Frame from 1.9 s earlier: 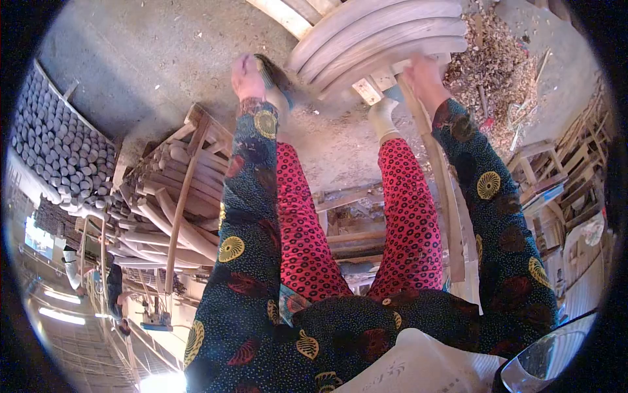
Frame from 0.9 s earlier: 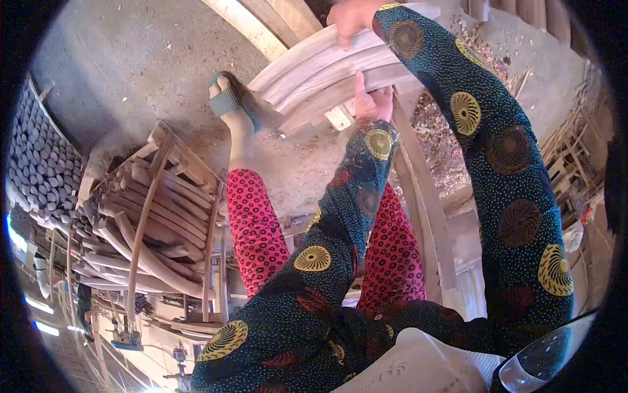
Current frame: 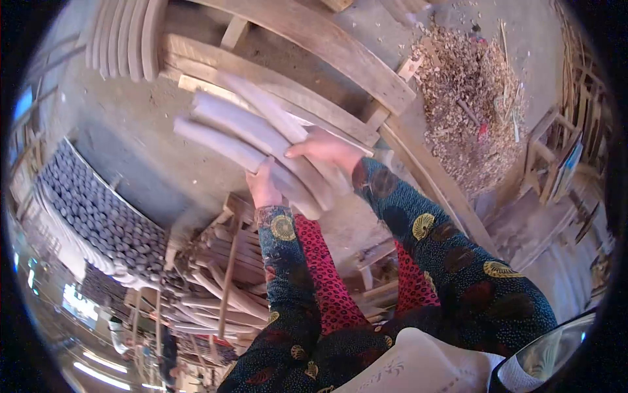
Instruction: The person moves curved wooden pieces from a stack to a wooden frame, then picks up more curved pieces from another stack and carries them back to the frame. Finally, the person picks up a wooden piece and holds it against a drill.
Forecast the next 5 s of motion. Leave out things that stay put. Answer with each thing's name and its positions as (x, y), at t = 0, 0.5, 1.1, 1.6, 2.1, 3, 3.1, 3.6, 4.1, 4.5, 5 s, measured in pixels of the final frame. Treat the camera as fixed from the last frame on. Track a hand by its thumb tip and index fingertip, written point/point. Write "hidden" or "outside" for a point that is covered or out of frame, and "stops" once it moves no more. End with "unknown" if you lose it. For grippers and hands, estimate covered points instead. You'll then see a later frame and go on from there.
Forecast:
bundle of curved wooden pieces: (265, 147) (369, 97) (369, 100) (357, 109) (355, 107) (358, 111) (353, 112) (356, 123) (362, 113) (362, 111) (358, 110)
left hand: (270, 153)/(263, 145) (353, 109)/(336, 92) (347, 106)/(340, 79) (351, 134)/(355, 117) (329, 113)/(328, 92) (284, 141)/(271, 144) (279, 145)/(277, 147) (290, 149)/(288, 150) (295, 151)/(306, 152) (288, 149)/(300, 150) (275, 234)/(261, 221)
right hand: (287, 153)/(285, 138) (364, 119)/(355, 117) (369, 116)/(369, 113) (377, 125)/(391, 124) (371, 129)/(385, 126) (375, 135)/(400, 124) (374, 136)/(398, 124) (377, 135)/(400, 125) (379, 133)/(402, 121) (383, 131)/(406, 117) (405, 162)/(414, 140)

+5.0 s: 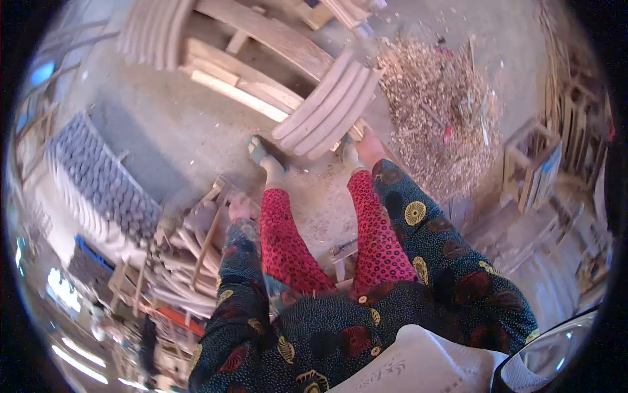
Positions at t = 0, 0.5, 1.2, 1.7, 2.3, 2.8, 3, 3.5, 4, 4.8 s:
curved wooden piece: hidden hidden hidden (460, 360) (460, 360) (463, 344) (464, 341) (432, 366) (354, 378) (218, 341)
curved wooden piece: hidden hidden hidden (461, 366) (461, 366) (457, 355) (458, 352) (437, 374) (359, 387) (197, 347)
curved wooden piece: hidden hidden hidden (459, 365) (459, 365) (454, 350) (455, 347) (432, 371) (350, 382) (261, 337)
left hand: (252, 195)/(243, 186) (334, 250)/(328, 243) (242, 381)/(231, 377) outside (468, 362)/(470, 363) (465, 351)/(461, 349) (466, 350)/(464, 347) (445, 368)/(444, 362) (372, 384)/(364, 374) (183, 349)/(185, 325)
right hand: (356, 142)/(366, 127) (440, 118)/(434, 112) (250, 222)/(237, 211) (274, 134)/(269, 136) (341, 374)/(337, 371) (463, 369)/(467, 356) (462, 369)/(465, 356) (437, 376)/(442, 367) outside/(360, 381) (176, 326)/(178, 321)

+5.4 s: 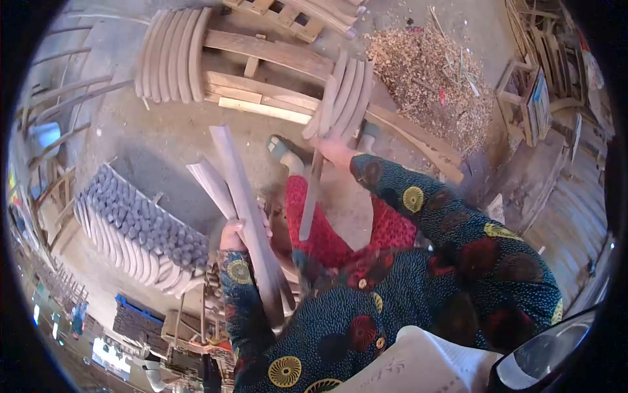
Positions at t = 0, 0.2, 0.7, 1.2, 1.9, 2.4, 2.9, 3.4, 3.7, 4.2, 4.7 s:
curved wooden piece: (317, 169) (300, 110) (310, 88) (314, 88) (320, 85) stops
curved wooden piece: (249, 216) (251, 159) (277, 144) (280, 131) (337, 110) (360, 94) (362, 89) (364, 90) (358, 95) (357, 101) (356, 102)
curved wooden piece: (228, 201) (236, 151) (266, 141) (270, 125) (317, 114) (336, 92) (353, 82) (355, 82) (348, 92) (346, 102) (346, 104)
left hand: (234, 220)/(254, 203) (243, 158)/(262, 158) (270, 144)/(285, 147) (275, 128)/(287, 132) (325, 107)/(320, 107) (338, 86)/(336, 87) (356, 83)/(346, 79) (355, 88)/(350, 80) (312, 124)/(305, 129) (311, 135)/(319, 142) (316, 142)/(322, 146)
right hand: (308, 137)/(315, 144) (297, 91)/(311, 96) (306, 77)/(322, 77) (307, 94)/(318, 89) (330, 116)/(339, 110) (352, 104)/(366, 100) (355, 105)/(366, 99) (356, 105)/(369, 99) (366, 70)/(371, 62) (354, 63)/(355, 61) (354, 65)/(354, 62)

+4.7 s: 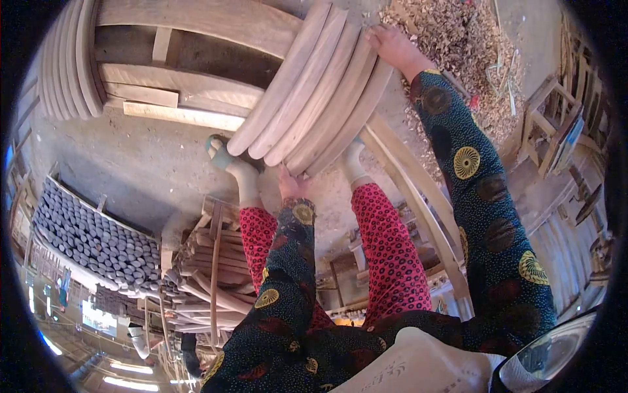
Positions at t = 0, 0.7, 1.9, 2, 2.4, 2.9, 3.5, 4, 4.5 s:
curved wooden piece: (285, 79) (285, 79) (270, 83) (281, 74) (312, 66) (316, 72) (275, 129) stops
curved wooden piece: (355, 113) (354, 114) (351, 120) (351, 120) (371, 108) (371, 110) (360, 130) stops
curved wooden piece: (336, 103) (336, 103) (336, 109) (336, 109) (336, 109) (336, 109) (329, 122) (341, 117) (341, 117)
left hand: (277, 162)/(286, 157) (261, 159)/(266, 152) (229, 144)/(218, 143) (241, 120)/(227, 112) (279, 98)/(274, 77) (276, 105)/(265, 82) (276, 161)/(288, 157) (270, 159)/(280, 150) (273, 248)/(285, 218)
right hand: (367, 37)/(368, 30) (353, 31)/(355, 21) (331, 41)/(336, 20) (324, 74)/(327, 52) (334, 153)/(338, 136) (345, 158)/(347, 144) (346, 150)/(351, 135) (349, 157)/(358, 141) (318, 297)/(311, 259)

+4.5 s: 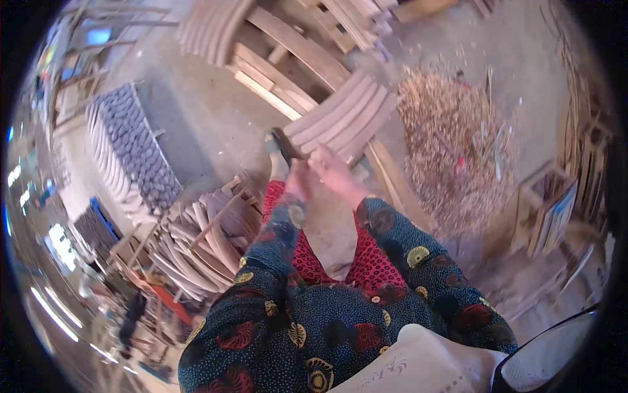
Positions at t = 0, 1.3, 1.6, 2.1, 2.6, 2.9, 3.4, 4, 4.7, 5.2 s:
left hand: (296, 159)/(309, 153) outside outside (296, 342)/(291, 340) (343, 329)/(347, 324) (325, 334)/(327, 330) (339, 330)/(343, 326) (310, 333)/(309, 329) (192, 293)/(185, 293) (183, 282)/(179, 283)
right hand: (315, 164)/(319, 147) (303, 276)/(303, 265) (290, 287)/(290, 275) (229, 297)/(224, 296) (232, 279)/(230, 280) (230, 281)/(229, 285) (220, 274)/(220, 272) (216, 276)/(217, 274) (211, 293)/(210, 289) (211, 289)/(209, 286)

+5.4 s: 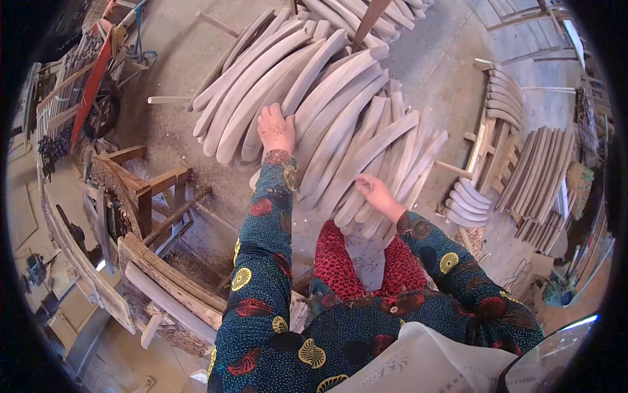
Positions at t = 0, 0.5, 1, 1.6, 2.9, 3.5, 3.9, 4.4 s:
pale curved wooden piece: (306, 81) (355, 119) (383, 147) (391, 148) (536, 196) (505, 193) (493, 204) (482, 209)
pale curved wooden piece: (316, 100) (316, 100) (323, 93) (309, 121) (508, 173) (484, 185) (475, 199) (466, 204)
left hand: (290, 117)/(278, 106) (320, 156)/(314, 142) (324, 111)/(310, 92) (315, 120)/(318, 109) (511, 197)/(505, 186) (485, 183)/(477, 179) (475, 193)/(468, 187) (463, 196)/(457, 189)
right hand: (356, 187)/(354, 178) (323, 139)/(321, 127) (368, 157)/(362, 148) (376, 160)/(370, 156) (522, 203)/(515, 191) (498, 189)/(493, 187) (488, 201)/(484, 200) (476, 205)/(473, 213)

